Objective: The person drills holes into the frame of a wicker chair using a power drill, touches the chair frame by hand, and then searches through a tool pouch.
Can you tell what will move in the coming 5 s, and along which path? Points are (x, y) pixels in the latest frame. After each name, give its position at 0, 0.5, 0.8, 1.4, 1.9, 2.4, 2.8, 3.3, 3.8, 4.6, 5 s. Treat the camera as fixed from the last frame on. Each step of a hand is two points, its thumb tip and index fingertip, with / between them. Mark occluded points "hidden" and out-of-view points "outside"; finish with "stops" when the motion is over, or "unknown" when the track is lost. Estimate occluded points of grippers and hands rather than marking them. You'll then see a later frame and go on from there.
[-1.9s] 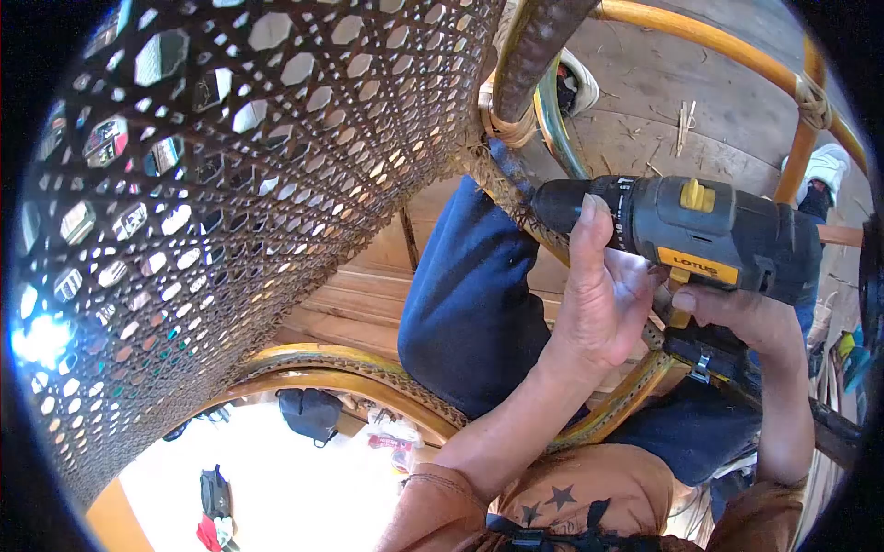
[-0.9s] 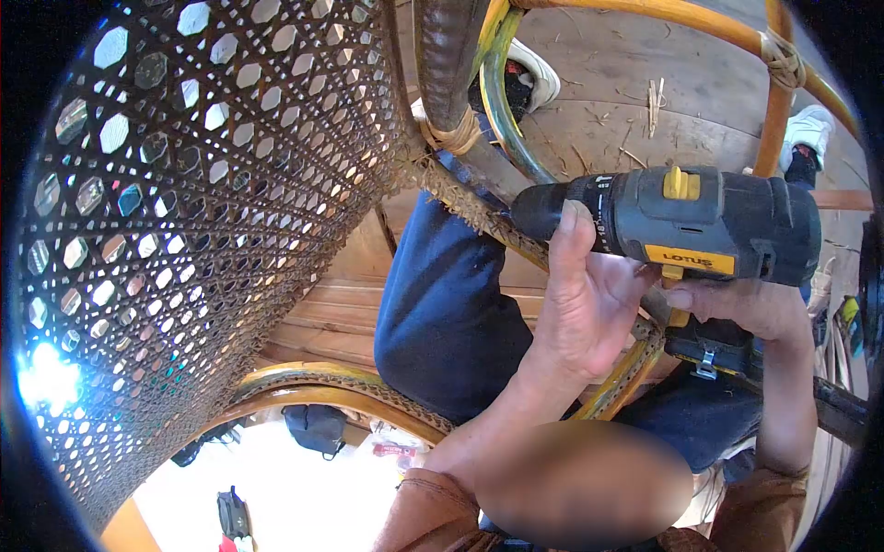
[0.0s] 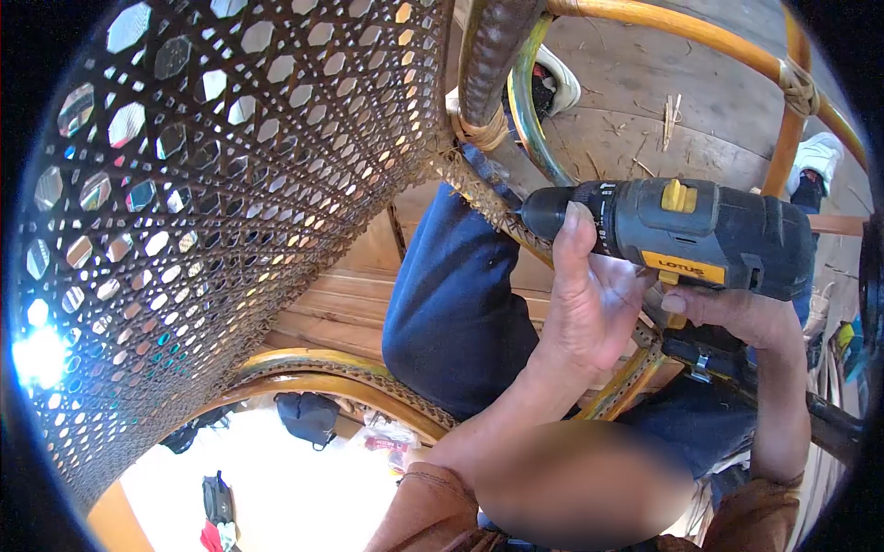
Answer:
grey and yellow cordless drill: (684, 247) (678, 242) (727, 252) (712, 254) (703, 253) (692, 250) (681, 249) (735, 255) (715, 255) (695, 253) (718, 269)
left hand: (570, 206)/(627, 184) (569, 208)/(635, 193) (608, 218)/(677, 204) (606, 219)/(671, 204) (594, 220)/(660, 192) (584, 223)/(647, 193) (574, 218)/(636, 193) (618, 225)/(691, 213) (601, 226)/(678, 214) (582, 227)/(660, 200) (603, 241)/(694, 231)
right hand: (669, 307)/(668, 236) (665, 303)/(667, 239) (705, 314)/(705, 254) (697, 306)/(699, 250) (690, 310)/(693, 243) (681, 310)/(682, 245) (673, 308)/(673, 243) (722, 316)/(724, 240) (707, 313)/(711, 244) (682, 315)/(681, 254) (711, 329)/(712, 270)

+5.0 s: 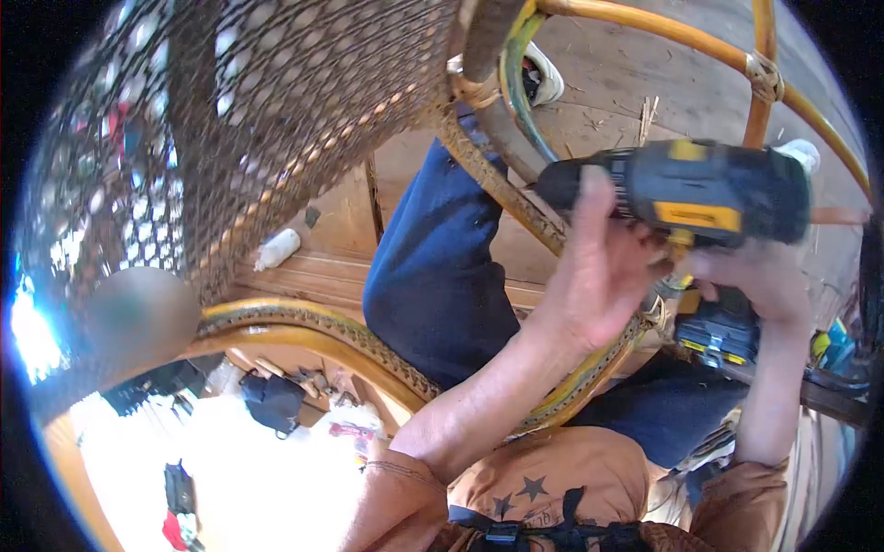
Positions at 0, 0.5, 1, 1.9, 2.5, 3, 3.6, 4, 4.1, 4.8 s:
grey and yellow cordless drill: (691, 204) (650, 522) outside outside (383, 543) (381, 533) (368, 528) stops
left hand: (584, 167)/(666, 175) (548, 538)/(681, 476) outside (246, 502)/outside (247, 465)/(351, 524) (249, 455)/(350, 513) (248, 444)/(348, 491) (249, 449)/(334, 495) (246, 450)/(332, 502) (249, 439)/(347, 493)
right hand: (691, 263)/(686, 218) (599, 510)/(647, 478) outside (603, 256)/(629, 210) (514, 185)/(520, 184) (468, 189)/(486, 177) (451, 169)/(474, 162) (452, 174)/(469, 161) (434, 162)/(454, 156) (473, 139)/(489, 135)

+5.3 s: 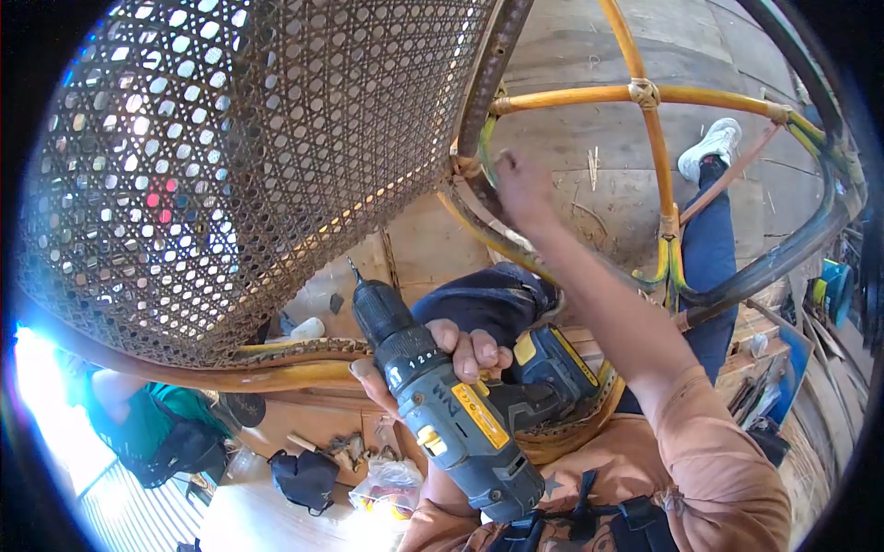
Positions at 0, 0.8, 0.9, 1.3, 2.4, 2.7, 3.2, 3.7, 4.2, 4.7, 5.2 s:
grey and yellow cordless drill: (464, 411) (467, 411) (465, 409) (465, 409) (472, 406) (473, 405) (474, 410) (489, 410) (483, 409) (471, 404) (472, 401)
left hand: (350, 374)/(449, 338) (354, 372)/(454, 336) (352, 377)/(446, 334) (354, 372)/(446, 338) (354, 366)/(452, 328) (355, 363)/(452, 327) (362, 365)/(460, 332) (374, 365)/(468, 334) (366, 361)/(459, 336) (359, 364)/(456, 335) (359, 362)/(459, 326)
right hand: (484, 171)/(491, 175) (504, 207)/(510, 208) (504, 232)/(510, 231) (504, 239)/(508, 238) (517, 236)/(519, 236) (516, 246)/(517, 244) (520, 247)/(519, 246) (525, 249)/(524, 247) (520, 260)/(527, 250) (528, 249)/(533, 247) (514, 232)/(524, 223)

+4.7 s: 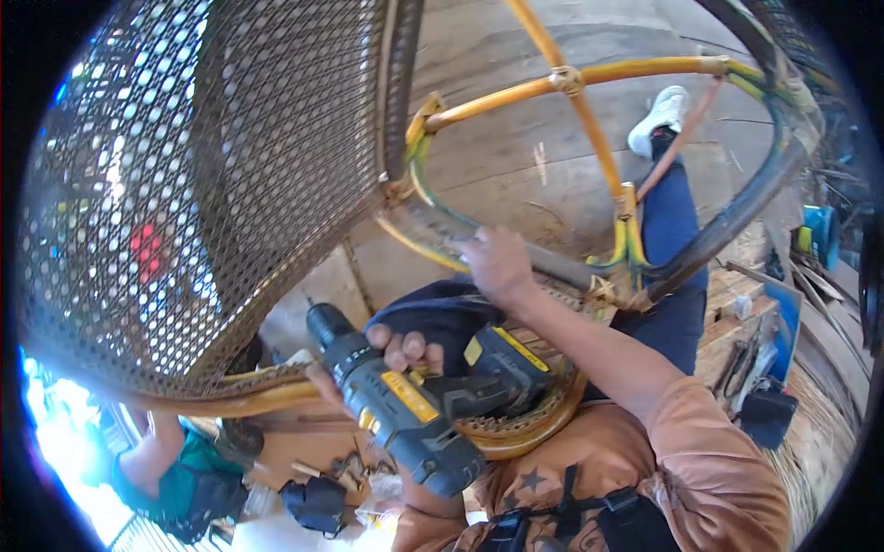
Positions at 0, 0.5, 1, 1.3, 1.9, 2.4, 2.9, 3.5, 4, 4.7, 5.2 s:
grey and yellow cordless drill: (407, 402) (405, 398) (406, 400) (405, 400) (408, 398) (408, 396) (407, 393) (407, 395) (411, 394) (489, 457) (663, 481)
left hand: (309, 375)/(380, 340) (308, 373)/(379, 332) (310, 374)/(378, 331) (311, 371)/(378, 332) (308, 371)/(381, 334) (314, 364)/(383, 332) (314, 368)/(381, 331) (312, 372)/(381, 332) (318, 365)/(384, 335) (428, 475)/(459, 448) (678, 501)/(699, 484)
right hand: (466, 254)/(471, 251) (449, 241)/(458, 231) (475, 261)/(467, 251) (477, 248)/(474, 244) (493, 221)/(501, 223) (481, 257)/(485, 253) (473, 251)/(474, 249) (488, 271)/(490, 262) (508, 244)/(510, 246) (703, 381)/(709, 365) (671, 412)/(671, 403)

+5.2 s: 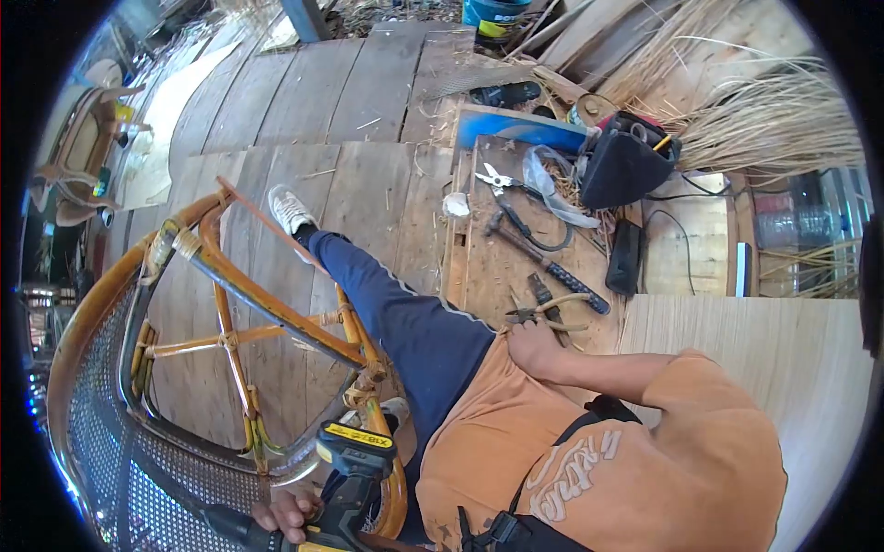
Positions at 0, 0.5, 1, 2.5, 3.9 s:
grey and yellow cordless drill: (331, 522) (354, 517) (361, 521) (345, 469) (455, 431)
left hand: (271, 540)/(276, 527) (272, 546)/(295, 511) (289, 547)/(314, 510) (325, 483)/(350, 432) (378, 435)/(443, 389)
right hand: (521, 348)/(517, 340) (504, 344)/(504, 343) (566, 403)/(572, 401) (506, 374)/(503, 366) (463, 445)/(433, 390)

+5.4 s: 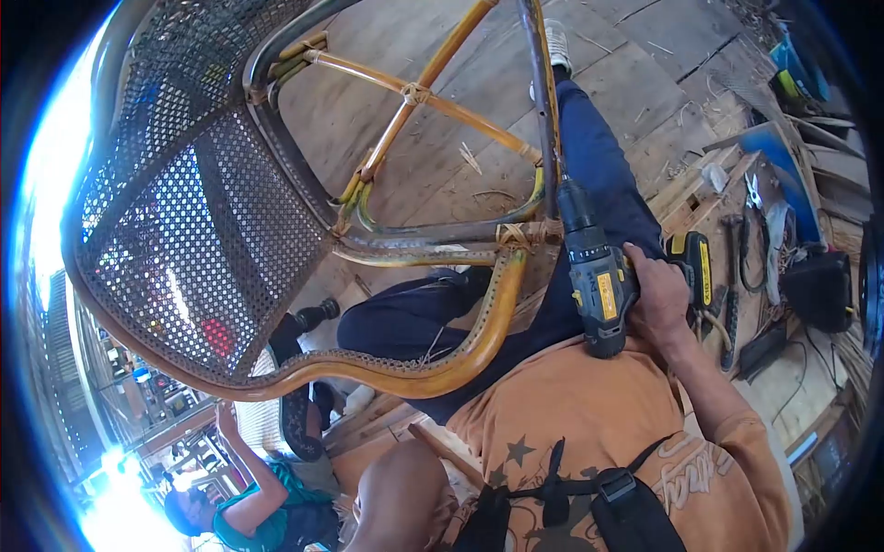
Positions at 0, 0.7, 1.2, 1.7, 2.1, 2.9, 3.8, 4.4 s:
grey and yellow cordless drill: (610, 283) (609, 283) (607, 285) (607, 285) (605, 286) (605, 288) (651, 289) (648, 290)
left hand: (566, 421)/(603, 357) (429, 440)/(477, 353) (388, 464)/(430, 364) (343, 519)/(360, 415) (364, 512)/(380, 416) (452, 355)/(449, 351) stops
right hand: (638, 284)/(631, 244) (634, 283)/(627, 247) (639, 284)/(631, 246) (636, 282)/(627, 248) (636, 284)/(627, 249) (638, 288)/(629, 254) (665, 293)/(676, 256) (665, 291)/(674, 255)

